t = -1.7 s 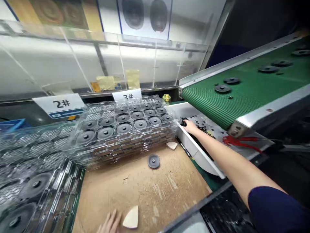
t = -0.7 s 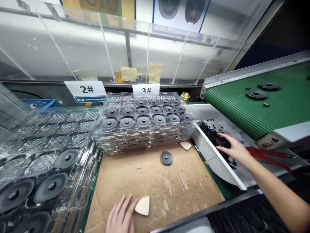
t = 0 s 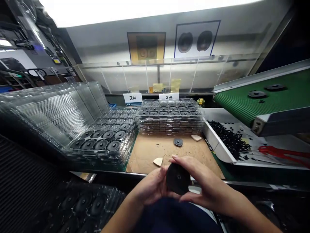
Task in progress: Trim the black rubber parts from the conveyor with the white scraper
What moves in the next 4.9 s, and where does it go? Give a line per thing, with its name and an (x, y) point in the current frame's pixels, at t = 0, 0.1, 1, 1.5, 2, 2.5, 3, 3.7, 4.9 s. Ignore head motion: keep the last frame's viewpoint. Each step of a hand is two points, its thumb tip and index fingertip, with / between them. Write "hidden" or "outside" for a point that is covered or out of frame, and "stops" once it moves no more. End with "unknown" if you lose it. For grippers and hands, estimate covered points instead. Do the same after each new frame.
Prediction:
black rubber disc: (178, 178) (177, 183) (188, 157) (200, 147) (198, 144) (196, 145) (191, 145) (185, 148) (150, 153)
red air blow gun: (274, 152) (274, 152) (277, 149) (267, 149) (240, 147) (240, 148) (243, 151) (259, 149) hidden
left hand: (166, 166)/(183, 168) (168, 173)/(185, 176) (183, 153)/(187, 153) (198, 143)/(198, 145) (198, 142)/(195, 141) (196, 143)/(193, 143) (190, 143)/(188, 143) (180, 146)/(185, 144) (145, 150)/(149, 150)
right hand: (181, 202)/(175, 158) (180, 206)/(171, 165) (275, 143)/(276, 140) (268, 149)/(272, 145) (245, 147)/(241, 139) (242, 147)/(241, 142) (242, 147)/(243, 144) (251, 147)/(261, 145) (157, 160)/(155, 155)

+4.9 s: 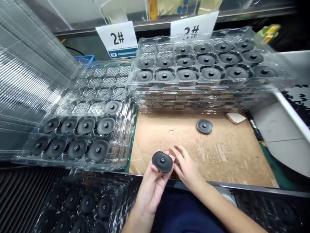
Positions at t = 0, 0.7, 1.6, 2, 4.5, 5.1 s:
black rubber disc: (162, 161) (161, 162) (186, 173) (201, 180) hidden hidden
white wedge-shaped scraper: hidden (164, 171) (189, 189) (198, 156) (189, 174) (193, 154)
left hand: (154, 163)/(158, 149) (168, 166)/(162, 148) unknown
right hand: (172, 162)/(167, 152) (160, 170)/(149, 167) (212, 194)/(186, 194) (209, 171)/(188, 167) (222, 179)/(197, 175) (209, 160)/(190, 158)

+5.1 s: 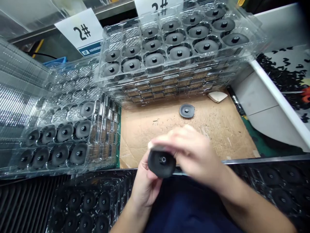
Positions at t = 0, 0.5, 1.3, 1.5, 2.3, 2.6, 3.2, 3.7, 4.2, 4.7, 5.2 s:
black rubber disc: hidden (156, 157) (161, 162) (160, 164) (154, 150) (154, 150) (155, 157) (160, 160) (164, 168) (159, 163) (155, 160)
white wedge-shaped scraper: (155, 144) (178, 141) (163, 153) (179, 136) (177, 145) (176, 145) (161, 165) (164, 147) (159, 151) (151, 156) (141, 162)
right hand: (167, 147)/(152, 149) (176, 143)/(169, 133) (183, 151)/(164, 153) (182, 136)/(172, 132) (177, 148)/(173, 140) (174, 148)/(168, 143) (157, 163)/(146, 164) (175, 158)/(161, 157) (172, 152)/(156, 154) (176, 148)/(170, 147) (160, 162)/(145, 164)

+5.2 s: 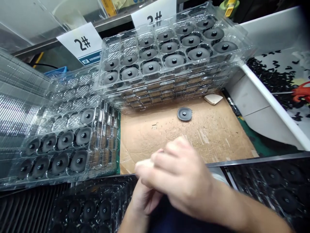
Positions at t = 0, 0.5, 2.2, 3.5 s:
black rubber disc: (155, 164) (151, 161) (160, 177) (151, 178)
white wedge-shaped scraper: (141, 166) (163, 143) (144, 167) (135, 167)
left hand: (157, 159)/(168, 164) (140, 175)/(144, 147) (156, 175)/(161, 157) (153, 176)/(151, 151)
right hand: (159, 165)/(144, 168) (165, 146)/(156, 146) (165, 159)/(148, 165) (154, 168)/(137, 173)

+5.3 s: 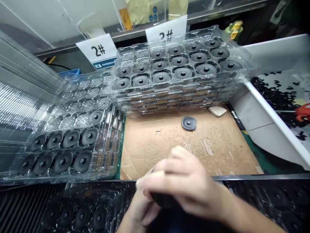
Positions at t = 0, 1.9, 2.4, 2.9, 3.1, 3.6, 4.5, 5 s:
black rubber disc: hidden (151, 158) (163, 162) (158, 170) (157, 168) (160, 170) (156, 173) (154, 172)
white wedge-shaped scraper: (141, 183) (154, 172) (155, 157) (157, 143) (176, 151) (144, 170) (154, 165) (164, 184)
right hand: (162, 177)/(148, 181) (151, 165)/(140, 167) (170, 152)/(160, 150) (164, 150)/(153, 149) (176, 149)/(169, 144) (170, 169)/(150, 172) (169, 166)/(157, 155) (165, 184)/(152, 183)

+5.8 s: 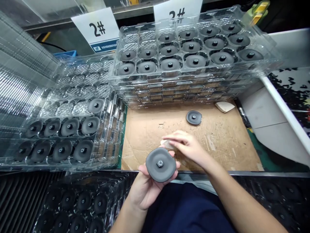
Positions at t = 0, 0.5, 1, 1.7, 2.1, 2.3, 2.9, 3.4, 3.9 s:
black rubber disc: (161, 164) (161, 164) (170, 169) (176, 183) (176, 172) (170, 185) (73, 107) stops
left hand: (144, 165)/(161, 151) (147, 167)/(157, 141) (183, 188)/(148, 144) (190, 210)/(159, 144) (191, 206)/(172, 147) (179, 183)/(163, 187) (67, 99)/(69, 107) (134, 141)/(142, 133) (154, 143)/(157, 138)
right hand: (171, 140)/(163, 140) (180, 148)/(173, 147) (178, 172)/(173, 165) (181, 186)/(188, 188) (185, 177)/(187, 173) (184, 153)/(184, 155) (182, 142)/(178, 147) (212, 138)/(203, 138) outside

